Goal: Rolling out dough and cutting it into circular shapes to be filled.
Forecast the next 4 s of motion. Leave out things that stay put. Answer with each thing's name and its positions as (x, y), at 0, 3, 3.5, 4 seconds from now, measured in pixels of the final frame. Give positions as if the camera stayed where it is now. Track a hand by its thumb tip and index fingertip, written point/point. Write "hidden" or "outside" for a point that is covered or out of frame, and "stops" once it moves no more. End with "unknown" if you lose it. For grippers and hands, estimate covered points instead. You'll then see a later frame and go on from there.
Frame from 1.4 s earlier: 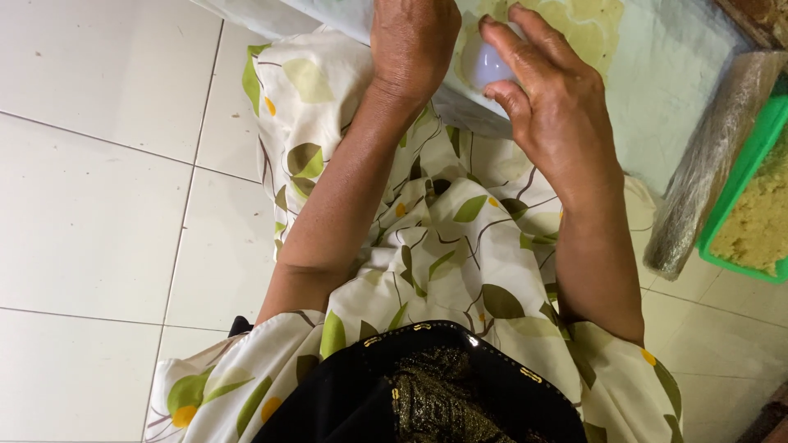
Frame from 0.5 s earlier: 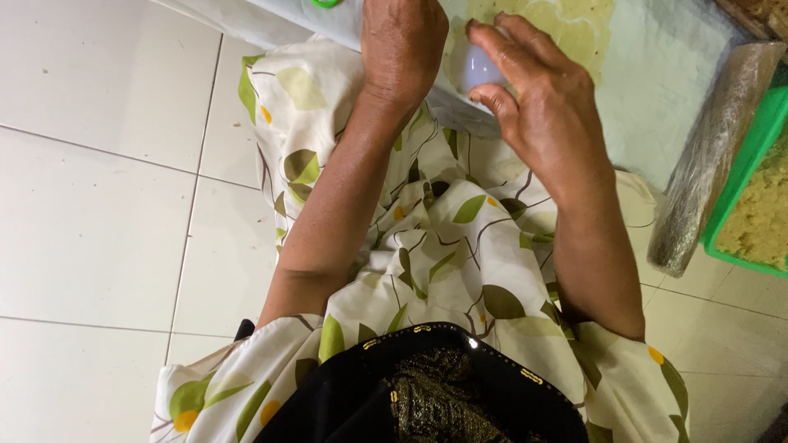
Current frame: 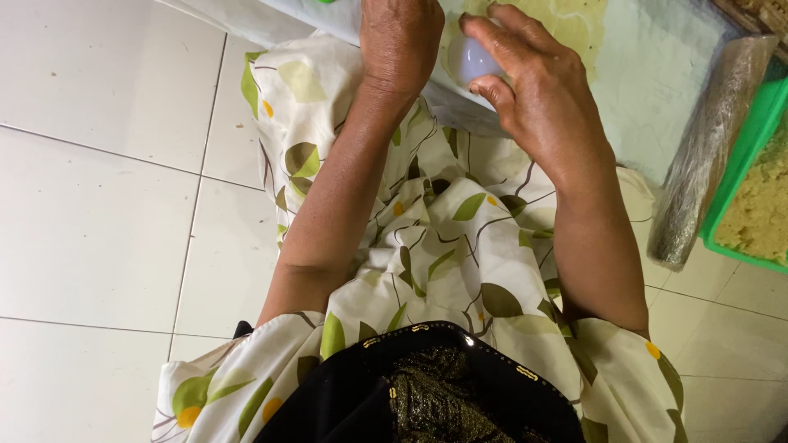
translucent plastic cup cutter: (479, 59) (528, 59) (527, 58) (629, 66)
right hand: (473, 85)/(474, 23) (518, 88)/(530, 26) (521, 87)/(533, 26) (609, 90)/(638, 39)

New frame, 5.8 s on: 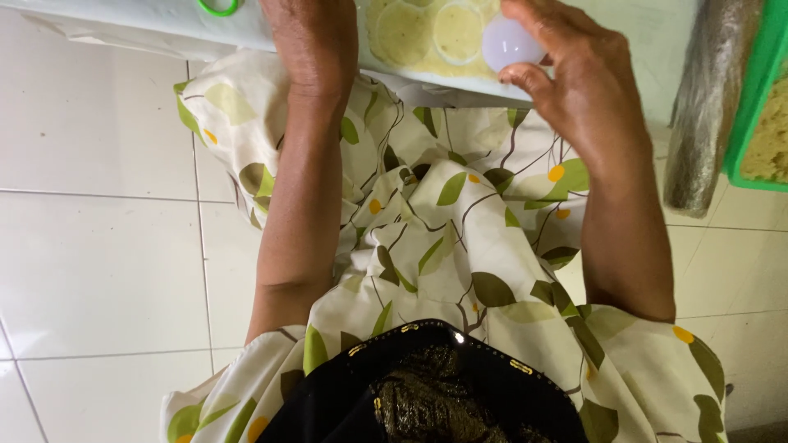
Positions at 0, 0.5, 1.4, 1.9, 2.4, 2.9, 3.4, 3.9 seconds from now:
translucent plastic cup cutter: (512, 44) (623, 13) (623, 27) stops
right hand: (503, 67)/(510, 1) (628, 26)/outside outside outside outside outside outside outside

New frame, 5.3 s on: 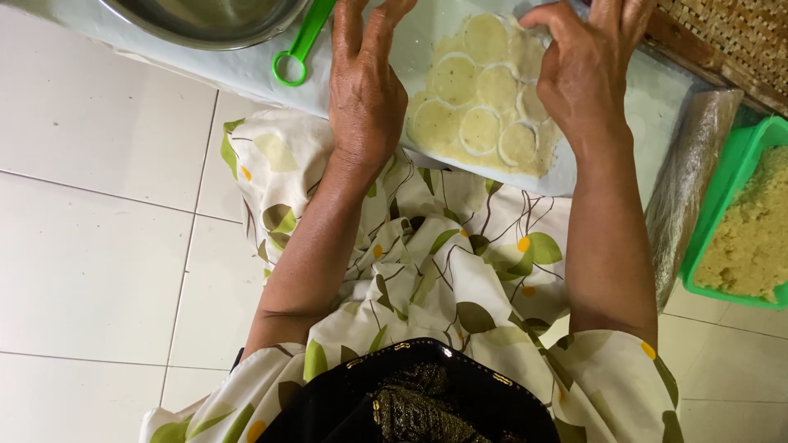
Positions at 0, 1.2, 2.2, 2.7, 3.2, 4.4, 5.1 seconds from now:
clump of dough trimmings: (529, 43) (570, 71) hidden hidden (616, 103) (616, 103) (619, 135)
left hand: (375, 64)/(407, 0) (377, 63)/(405, 9) (395, 72)/(399, 26) (427, 33)/outside (535, 73)/outside (358, 59)/outside (354, 66)/(385, 9)
right hand: (568, 49)/(536, 32) (614, 80)/(610, 74) (257, 31)/outside outside (587, 21)/outside (587, 88)/(582, 87) (589, 112)/(595, 103)

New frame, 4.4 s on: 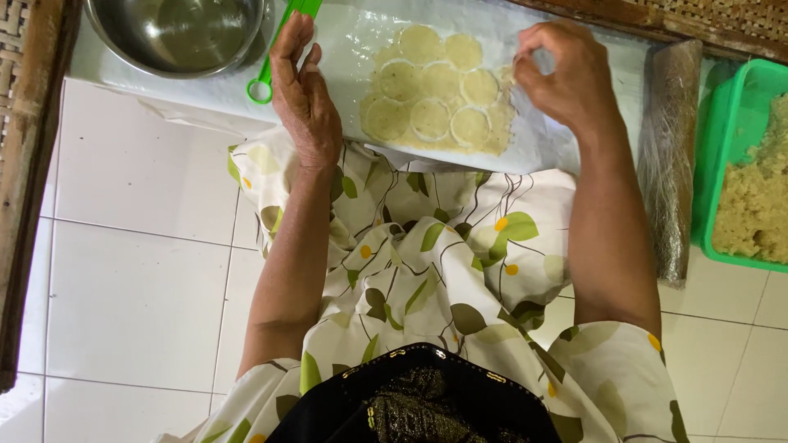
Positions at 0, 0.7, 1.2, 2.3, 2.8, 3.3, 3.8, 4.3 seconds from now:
clump of dough trimmings: (506, 78) (507, 91) (501, 103) (479, 139) (475, 139) (461, 137) (448, 148) (462, 149)
left hand: (308, 74)/(295, 18) (305, 80)/(312, 27) (307, 80)/(314, 32) (308, 82)/(308, 47) (307, 84)/(304, 47) (307, 84)/(305, 44) (312, 84)/(311, 56) (313, 83)/(310, 54)
right hand: (527, 64)/(522, 64) (529, 85)/(530, 75) (536, 103)/(511, 97) (526, 144)/(514, 134) (517, 138)/(514, 129) (502, 127)/(496, 113) (496, 156)/(493, 149) (509, 146)/(508, 132)

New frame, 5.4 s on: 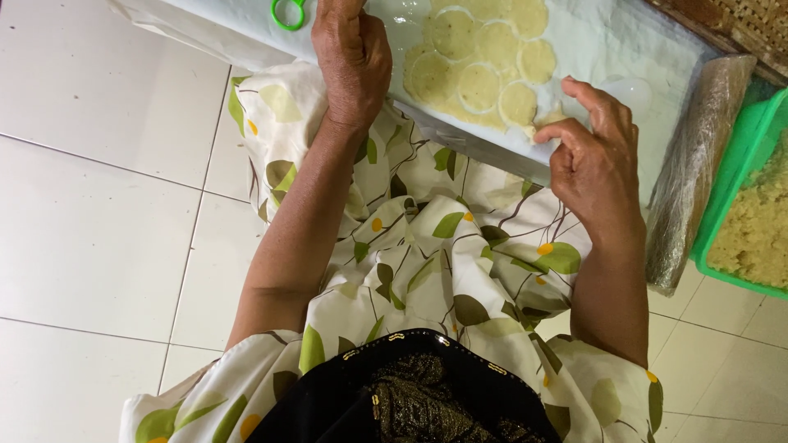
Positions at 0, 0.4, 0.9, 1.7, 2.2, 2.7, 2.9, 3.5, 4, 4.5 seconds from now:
clump of dough trimmings: (549, 123) (558, 132) (572, 123) hidden hidden hidden hidden hidden (564, 108) (575, 120)
left hand: (361, 21)/outside (362, 21)/outside (364, 22)/outside (367, 26)/outside (373, 28)/outside stops
right hand: (567, 149)/(544, 141) (535, 139)/(553, 135) (596, 135)/(600, 124) (585, 109)/(538, 92) (580, 105)/(538, 81) (554, 106)/(518, 89) (560, 103)/(530, 75) (549, 107)/(522, 81) (535, 95)/(532, 80) (614, 129)/(583, 118)

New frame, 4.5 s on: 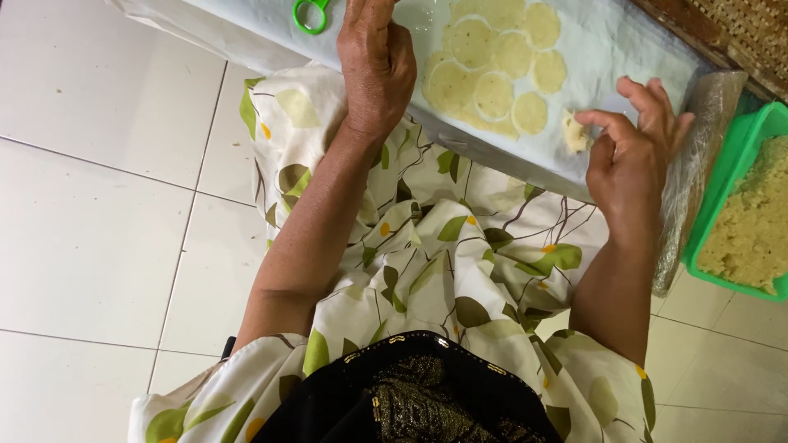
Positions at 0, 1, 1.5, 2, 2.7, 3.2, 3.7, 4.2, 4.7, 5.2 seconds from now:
small pointed dough scrap: (502, 128) (502, 128) (502, 128) (501, 127) (501, 123) (480, 114) (468, 114) (473, 108) (477, 108) (443, 112)
right hand: (611, 142)/(583, 129) (632, 145)/(608, 128) (545, 144)/(530, 134) (504, 131)/(516, 131) (503, 134)/(516, 136) (472, 126)/(478, 114) (463, 122)/(466, 117) (474, 121)/(474, 111) (470, 130)/(479, 109) (451, 117)/(455, 106)

